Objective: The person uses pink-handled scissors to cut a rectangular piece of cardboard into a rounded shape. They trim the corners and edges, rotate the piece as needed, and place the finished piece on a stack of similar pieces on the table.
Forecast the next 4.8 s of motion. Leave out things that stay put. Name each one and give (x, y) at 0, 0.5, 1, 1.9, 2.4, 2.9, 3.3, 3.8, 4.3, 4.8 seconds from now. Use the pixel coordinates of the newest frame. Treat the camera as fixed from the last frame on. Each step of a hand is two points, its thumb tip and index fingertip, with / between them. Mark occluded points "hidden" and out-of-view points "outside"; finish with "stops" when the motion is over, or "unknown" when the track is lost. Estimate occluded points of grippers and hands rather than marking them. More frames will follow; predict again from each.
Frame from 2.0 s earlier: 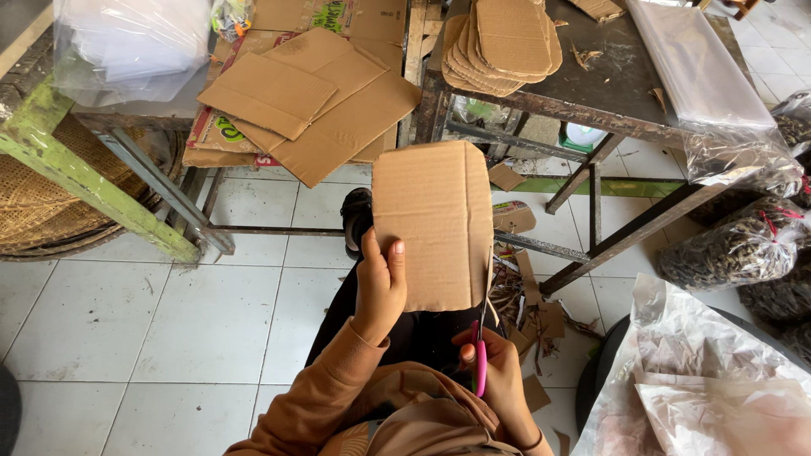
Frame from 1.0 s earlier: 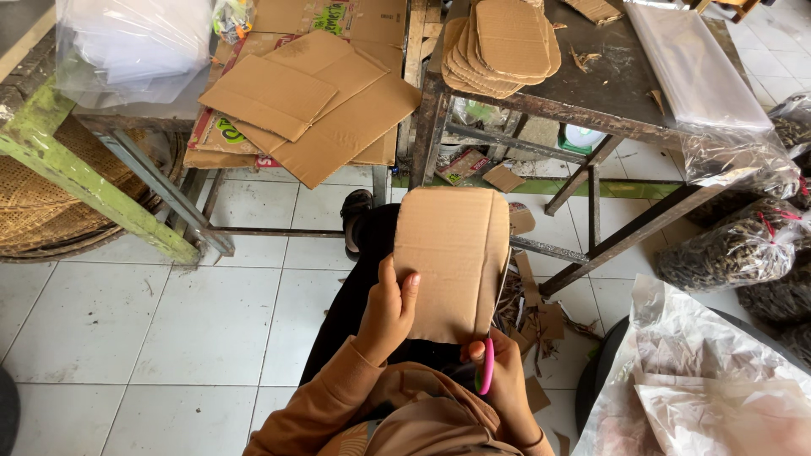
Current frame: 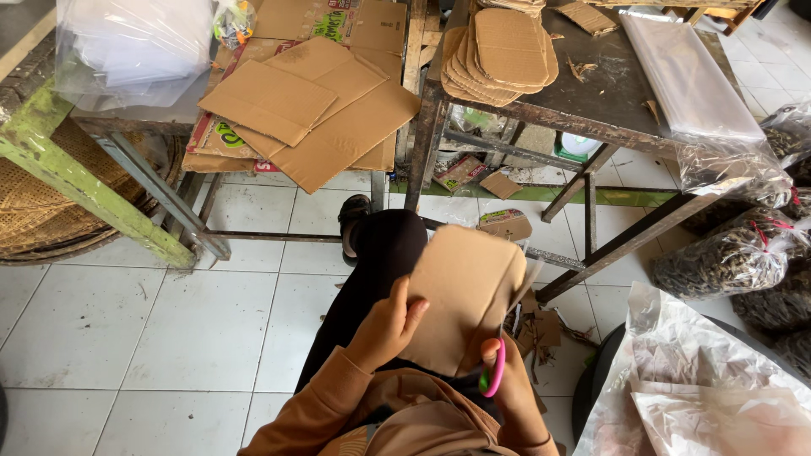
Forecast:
pink-handled scissors: (501, 334) (505, 330) (518, 326) (550, 324) (507, 295) (469, 286) (476, 299) (459, 311) (561, 318) (529, 316)
rounded cardboard piece: (459, 299) (459, 308) (457, 314) (508, 29) (487, 44) stops
creased cardboard piece: (267, 101) (267, 101) (267, 101) (267, 101) (267, 101) (267, 101) (267, 101) (250, 105) (244, 113) (203, 100)
thin curled cardboard strip: hidden hidden hidden (456, 284) (456, 284) (366, 286) (397, 222) (397, 222) hidden hidden
left hand: (425, 303)/(413, 278) (424, 311)/(413, 285) (420, 308)/(412, 281) (463, 38)/(476, 28) (402, 133)/(387, 93) (386, 282)/(392, 264) (246, 130)/(207, 108) (250, 115)/(181, 122) (250, 126)/(184, 128) (217, 117)/(209, 108)
right hand: (490, 343)/(480, 354) (493, 344)/(481, 345) (510, 346)/(497, 347) (529, 331)/(514, 342) (486, 300)/(476, 307) (448, 289)/(438, 295) (461, 307)/(451, 312) (450, 329)/(428, 328) (530, 311)/(520, 315) (502, 318)/(492, 321)

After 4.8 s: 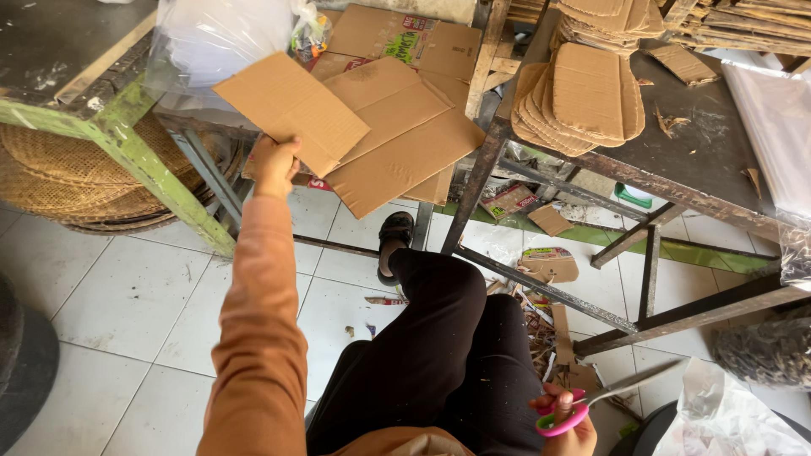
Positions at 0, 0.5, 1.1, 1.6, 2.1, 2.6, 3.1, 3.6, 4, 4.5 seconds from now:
pink-handled scissors: (596, 396) (472, 370) (491, 378) (503, 383) (508, 387) (515, 386) (519, 386) (527, 383) (530, 379) (537, 374)
creased cardboard piece: (291, 113) (409, 249) (411, 285) (420, 285) (436, 289) (452, 298) (457, 302) (458, 312) (457, 319) (449, 310)
left hand: (302, 132)/(295, 121) (431, 293)/(425, 291) (468, 341)/(477, 346) (476, 354)/(478, 352) (479, 359)/(479, 360) (482, 377)/(478, 373) (481, 382)/(473, 382) (485, 393)/(480, 393) (477, 398)/(470, 401) (451, 399)/(445, 394)
right hand: (565, 392)/(550, 390) (461, 410)/(445, 377) (488, 415)/(466, 401) (499, 425)/(470, 401) (502, 425)/(472, 398) (500, 419)/(482, 396) (511, 421)/(484, 390) (514, 409)/(490, 394) (522, 403)/(501, 397) (531, 421)/(504, 391)

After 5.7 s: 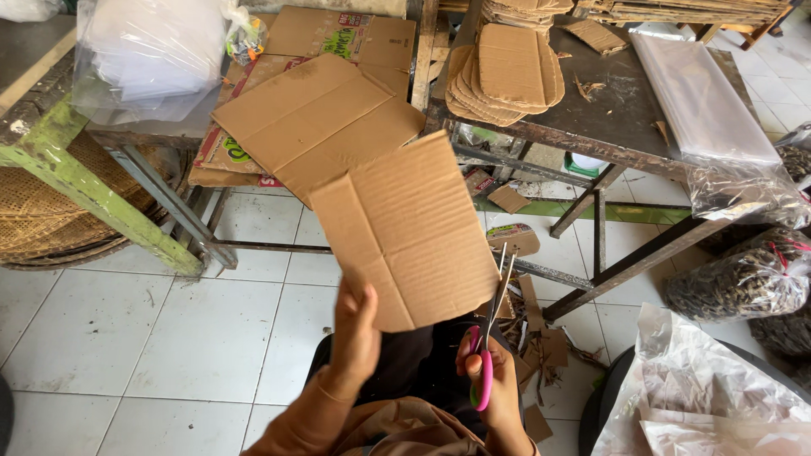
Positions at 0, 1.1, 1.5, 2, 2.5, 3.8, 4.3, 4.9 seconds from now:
pink-handled scissors: (487, 329) (560, 335) (571, 323) (520, 326) (521, 330) (506, 348) (555, 322) (502, 329)
creased cardboard piece: (404, 233) (450, 236) (489, 271) (443, 265) (447, 281) (425, 273) (439, 298) (413, 267)
left hand: (362, 296)/(370, 278) (460, 311)/(461, 308) (441, 333)/(436, 326) (435, 331)/(438, 322) (432, 347)/(431, 338) (376, 317)/(391, 271) (387, 321)/(414, 291) (431, 321)/(434, 309)
right hand: (475, 364)/(462, 358) (557, 359)/(518, 345) (519, 333)/(523, 324) (508, 350)/(491, 341) (505, 361)/(485, 356) (500, 380)/(476, 369) (505, 338)/(504, 326) (488, 355)/(475, 334)

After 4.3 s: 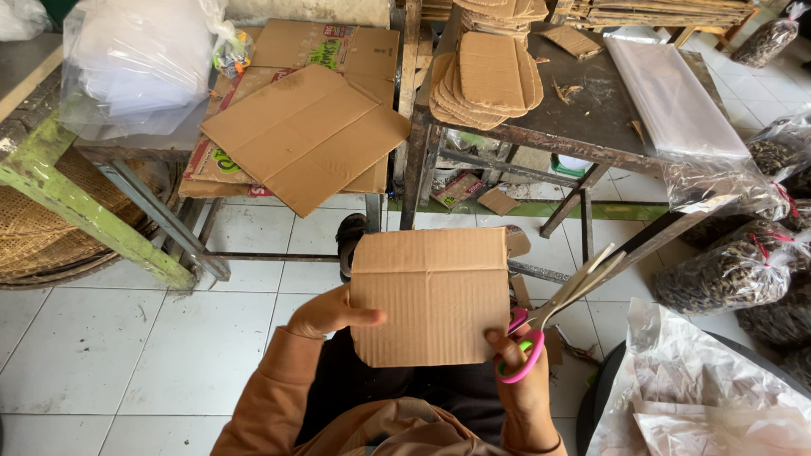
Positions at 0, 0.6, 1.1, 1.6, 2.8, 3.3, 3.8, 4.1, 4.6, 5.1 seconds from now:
pink-handled scissors: (542, 317) (492, 326) (494, 339) (500, 337) (495, 333) (489, 344) (476, 350) (468, 345) (472, 348) (475, 347)
creased cardboard piece: (430, 298) (403, 269) (425, 286) (425, 290) (421, 245) (421, 268) (400, 248) (409, 259) (404, 258) (412, 263)
left hand: (378, 322)/(404, 292) (422, 321)/(425, 309) (436, 337)/(439, 336) (435, 345)/(435, 337) (385, 260)/(380, 255) (378, 275)/(372, 259) (356, 269)/(359, 260) (368, 283)/(371, 277) (365, 280)/(364, 270) (368, 277)/(353, 251)
right hand: (494, 334)/(494, 323) (479, 352)/(466, 333) (490, 366)/(471, 356) (497, 359)/(478, 360) (476, 358)/(477, 363) (474, 363)/(466, 363) (452, 380)/(449, 342) (448, 375)/(439, 349) (461, 378)/(449, 356) (464, 384)/(457, 362)

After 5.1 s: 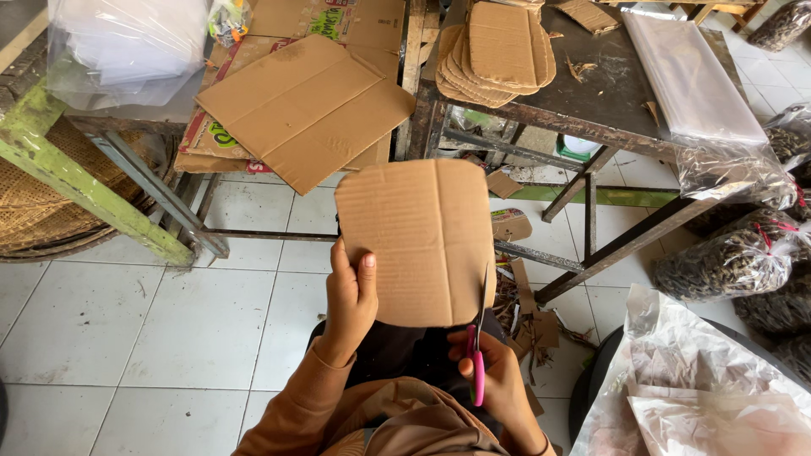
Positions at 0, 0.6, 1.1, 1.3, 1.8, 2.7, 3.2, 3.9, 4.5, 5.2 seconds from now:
pink-handled scissors: (478, 329) (488, 334) (491, 338) (489, 336) (494, 337) (513, 329) (518, 330) (543, 328) (487, 336) (498, 331)
creased cardboard piece: (416, 243) (431, 255) (432, 257) (427, 256) (441, 271) (455, 300) (443, 301) (441, 270) (426, 237) (433, 242)
left hand: (370, 256)/(355, 230) (385, 267)/(372, 243) (386, 271)/(373, 249) (386, 269)/(372, 247) (397, 280)/(376, 247) (408, 300)/(396, 266) (401, 296)/(391, 256) (404, 257)/(397, 229) (393, 271)/(381, 254) (401, 274)/(388, 255)
right hand: (466, 366)/(458, 343) (464, 356)/(479, 338) (466, 358)/(470, 346) (465, 355)/(469, 352) (477, 355)/(469, 348) (501, 350)/(487, 324) (508, 359)/(495, 346) (529, 344)/(512, 348) (466, 368)/(465, 333) (489, 370)/(465, 344)

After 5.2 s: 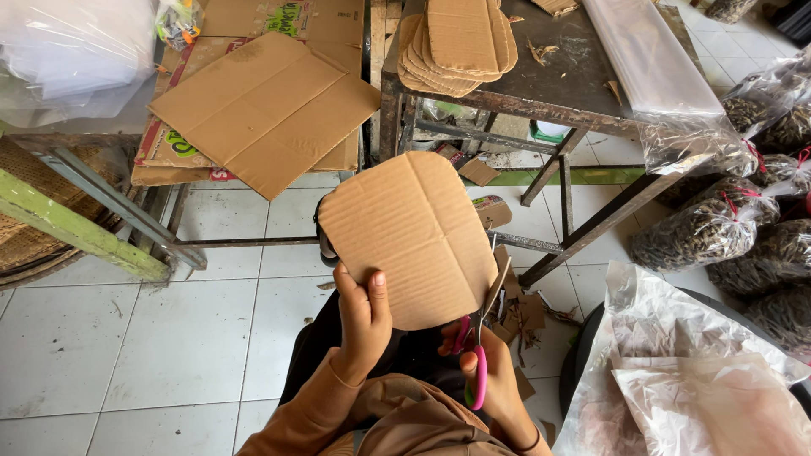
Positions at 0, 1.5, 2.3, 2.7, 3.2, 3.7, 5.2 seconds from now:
pink-handled scissors: (479, 324) (486, 338) (486, 332) (495, 326) (496, 325) (493, 328) (481, 327)
creased cardboard piece: (408, 241) (437, 277) (434, 289) (437, 301) (428, 302) (407, 301) (406, 237)
left hand: (379, 275)/(364, 257) (394, 293)/(374, 259) (398, 299)/(380, 264) (402, 311)/(390, 277) (393, 310)/(382, 269) (371, 288)/(372, 246) (407, 281)/(364, 252)
right hand: (472, 364)/(449, 340) (476, 359)/(460, 329) (475, 345)/(462, 352) (483, 341)/(478, 356) (489, 346)/(476, 349) (477, 350)/(472, 349) (473, 361)/(460, 339)

